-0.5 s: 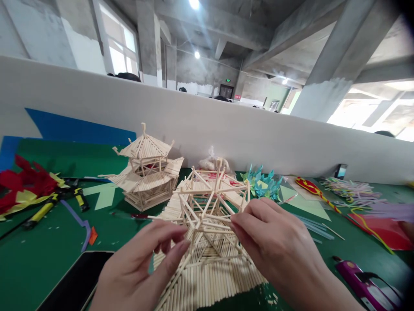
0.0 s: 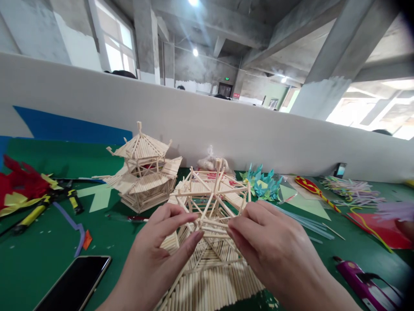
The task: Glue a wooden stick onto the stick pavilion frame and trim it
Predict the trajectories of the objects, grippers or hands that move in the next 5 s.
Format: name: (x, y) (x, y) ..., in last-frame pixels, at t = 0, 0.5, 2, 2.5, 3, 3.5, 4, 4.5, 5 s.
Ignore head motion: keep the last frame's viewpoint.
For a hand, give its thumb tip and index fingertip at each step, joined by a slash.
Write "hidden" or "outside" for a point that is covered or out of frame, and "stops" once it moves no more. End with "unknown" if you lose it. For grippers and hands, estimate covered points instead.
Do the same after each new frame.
wooden stick: (214, 225) (214, 224) (223, 222) (232, 226) stops
left hand: (201, 234)/(202, 221) (199, 235)/(202, 226) (217, 224)/(219, 227) (216, 223)/(223, 223) (213, 222)/(222, 224) stops
right hand: (234, 223)/(237, 238) (231, 223)/(236, 239) (232, 225)/(238, 239) (257, 239)/(254, 221) (256, 237)/(253, 223) (256, 237)/(252, 217) (255, 235)/(252, 215) (254, 239)/(251, 216) (247, 228)/(241, 224)

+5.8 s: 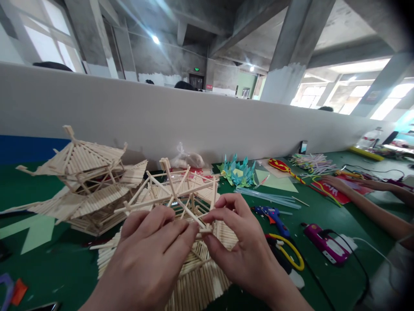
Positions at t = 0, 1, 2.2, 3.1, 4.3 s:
wooden stick: (202, 231) (203, 230) hidden (200, 232) (161, 235)
left hand: (185, 243)/(200, 230) (187, 242)/(200, 231) (188, 247)/(196, 231) (185, 240)/(197, 234) (142, 252)/(147, 246)
right hand: (211, 234)/(203, 222) (212, 234)/(203, 224) (209, 235)/(203, 225) (206, 242)/(196, 223) (165, 238)/(155, 242)

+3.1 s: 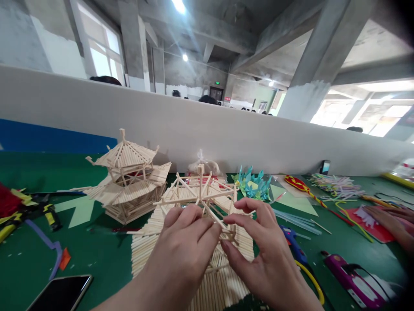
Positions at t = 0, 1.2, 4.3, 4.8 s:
wooden stick: (223, 232) (191, 228) (208, 239) (208, 239)
red and yellow scissors: (309, 279) (309, 279) (328, 302) outside
wooden stick: hidden hidden (233, 291) (234, 302)
left hand: (216, 235)/(224, 232) (180, 238)/(185, 233) (232, 310)/(240, 296) outside/(241, 309)
right hand: (231, 241)/(225, 222) (201, 229)/(192, 231) outside/(314, 284) outside/(282, 299)

